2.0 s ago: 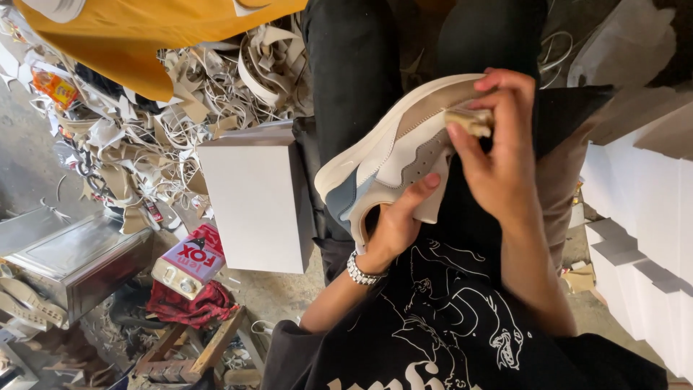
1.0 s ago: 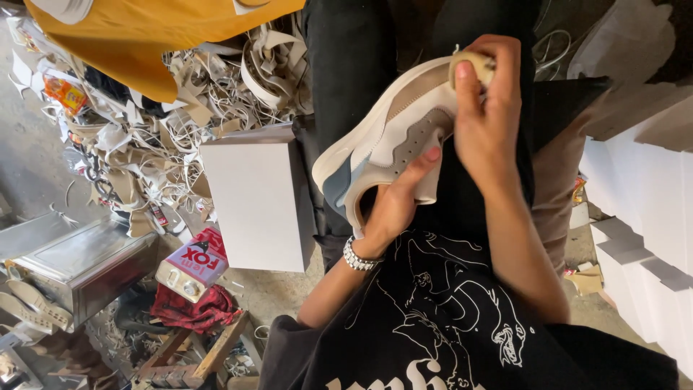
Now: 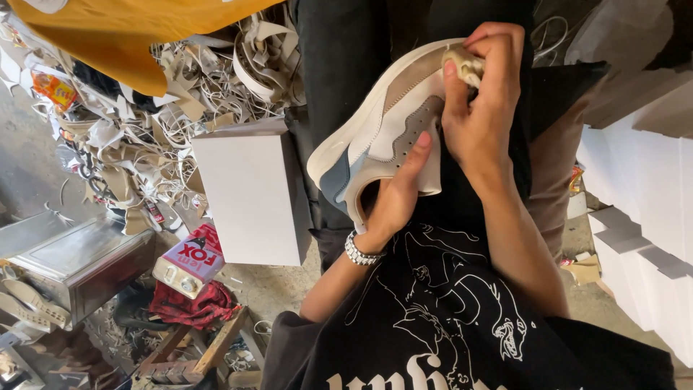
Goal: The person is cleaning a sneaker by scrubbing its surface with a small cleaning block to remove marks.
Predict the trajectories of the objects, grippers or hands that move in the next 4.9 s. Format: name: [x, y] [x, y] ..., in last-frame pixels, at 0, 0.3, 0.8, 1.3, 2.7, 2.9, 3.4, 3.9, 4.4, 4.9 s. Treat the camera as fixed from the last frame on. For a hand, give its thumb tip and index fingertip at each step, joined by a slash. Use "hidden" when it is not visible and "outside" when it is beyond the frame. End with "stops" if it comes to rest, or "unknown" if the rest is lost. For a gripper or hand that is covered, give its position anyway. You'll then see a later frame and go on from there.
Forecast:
white, tan and blue sneaker: [390, 124] [384, 125] [386, 118] [398, 112] [396, 108] [395, 111] [396, 104] [399, 104] stops
small beige cleaning block: [466, 65] [455, 83] [473, 60] [489, 61] [485, 63] [504, 41] [464, 80] [516, 29] [536, 36] [485, 72]
left hand: [425, 134]/[425, 109] [425, 137]/[429, 105] [408, 125]/[424, 103] [395, 111]/[428, 108] [405, 108]/[430, 105] [396, 109]/[434, 112] [402, 108]/[436, 111] [402, 107]/[434, 107] [399, 106]/[437, 105] [395, 100]/[435, 104]
right hand: [449, 64]/[462, 63] [447, 79]/[464, 75] [472, 51]/[486, 49] [480, 52]/[484, 46] [454, 61]/[473, 63] [478, 49]/[489, 42] [452, 71]/[472, 68] [498, 20]/[516, 22] [510, 34]/[525, 13] [468, 64]/[487, 54]

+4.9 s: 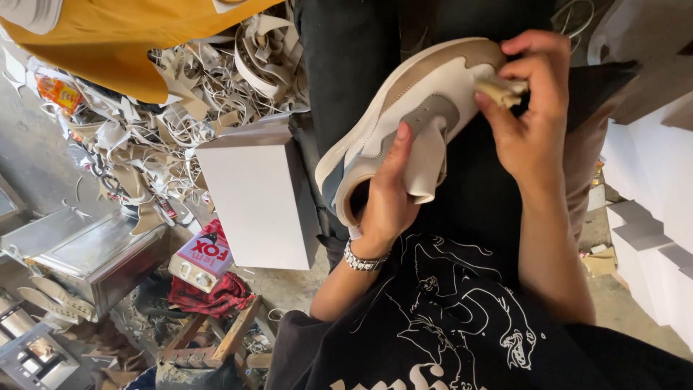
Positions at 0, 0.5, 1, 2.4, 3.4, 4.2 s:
white, tan and blue sneaker: [412, 121] [412, 116] [408, 124] [446, 134] [451, 130] [427, 149]
small beige cleaning block: [500, 91] [502, 55] [507, 68] [544, 133] [581, 129] [590, 124]
left hand: [402, 122]/[445, 121] [404, 123]/[434, 117] [394, 120]/[434, 121] [526, 111]/[490, 139] [503, 127]/[485, 115] [466, 153]/[454, 133]
right hand: [482, 82]/[503, 71] [486, 50]/[494, 49] [499, 60]/[505, 43] [523, 127]/[536, 127] [567, 125]/[574, 121] [579, 126]/[576, 119]

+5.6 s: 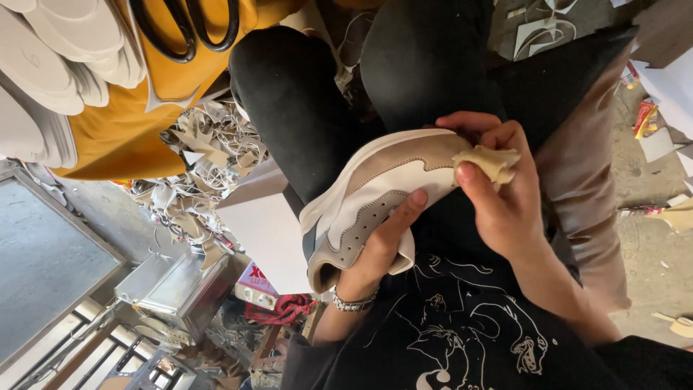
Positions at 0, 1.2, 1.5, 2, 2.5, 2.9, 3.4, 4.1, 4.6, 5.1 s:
white, tan and blue sneaker: [381, 193] [360, 201] [356, 200] [362, 202] [359, 192] [354, 188] [357, 190] [357, 192] [357, 189] [355, 197]
small beige cleaning block: [487, 163] [406, 199] [410, 194] [411, 195] [409, 180] [404, 183] [401, 182] [405, 194] [407, 189] [404, 193]
left hand: [420, 188]/[414, 160] [325, 196]/[376, 196] [322, 178]/[384, 189] [324, 176]/[384, 193] [328, 177]/[372, 163] [329, 176]/[375, 170] [327, 179]/[375, 161] [318, 184]/[358, 167] [325, 186]/[364, 168] [329, 185]/[368, 170]
right hand: [475, 162]/[486, 156] [382, 206]/[413, 193] [395, 182]/[406, 191] [395, 180]/[410, 188] [402, 184]/[408, 173] [399, 181]/[405, 175] [392, 175]/[402, 171] [397, 181]/[405, 181] [396, 177]/[408, 179] [390, 182]/[405, 179]

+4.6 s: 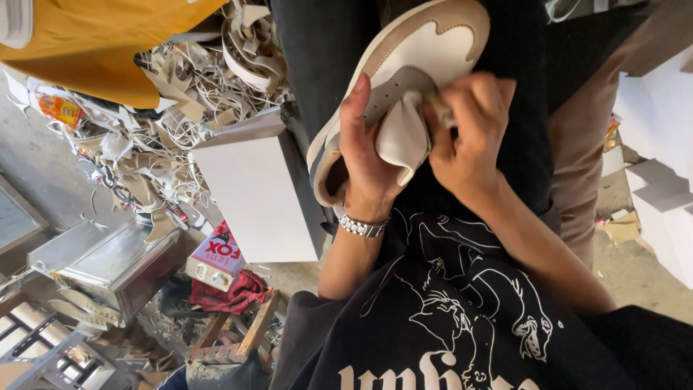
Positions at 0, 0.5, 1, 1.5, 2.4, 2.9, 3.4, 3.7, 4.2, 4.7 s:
white, tan and blue sneaker: [396, 93] [394, 101] [391, 93] [392, 99] [394, 94] [456, 116] [469, 101] [468, 99] [473, 185] [419, 181]
small beige cleaning block: [441, 110] [439, 113] [441, 113] [439, 121] [451, 86] [623, 140] [508, 102] [502, 102] [669, 168] [584, 155]
left hand: [364, 83]/[408, 70] [370, 81]/[414, 71] [367, 74]/[414, 66] [369, 75]/[409, 76] [366, 81]/[412, 67] [365, 102]/[432, 108] [439, 103]/[488, 87] [440, 97]/[487, 87] [358, 169]/[457, 166] [340, 213]/[397, 166]
right hand: [433, 94]/[442, 101] [430, 93]/[440, 100] [433, 95]/[444, 97] [432, 102]/[442, 108] [443, 98]/[446, 100] [626, 140]/[618, 121] [501, 95]/[509, 96] [500, 93]/[508, 97] [661, 166]/[643, 168] [568, 157]/[577, 148]

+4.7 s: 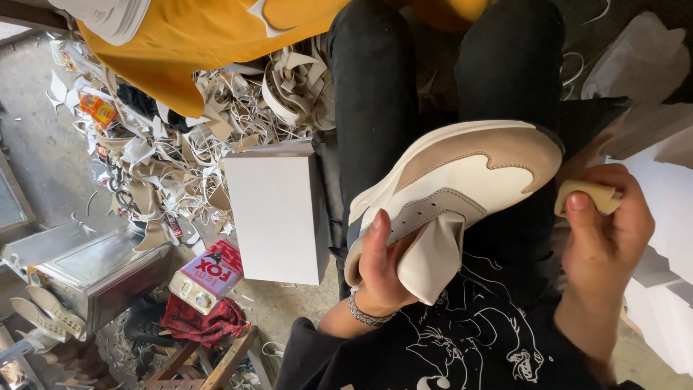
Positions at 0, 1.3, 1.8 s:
white, tan and blue sneaker: [455, 193] [439, 141] [437, 142]
small beige cleaning block: [588, 196] [481, 139] [479, 136]
left hand: [383, 211]/[434, 181] [441, 120]/[495, 146] [435, 130]/[482, 145]
right hand: [575, 196]/[581, 191] [485, 127]/[482, 141] [479, 135]/[479, 138]

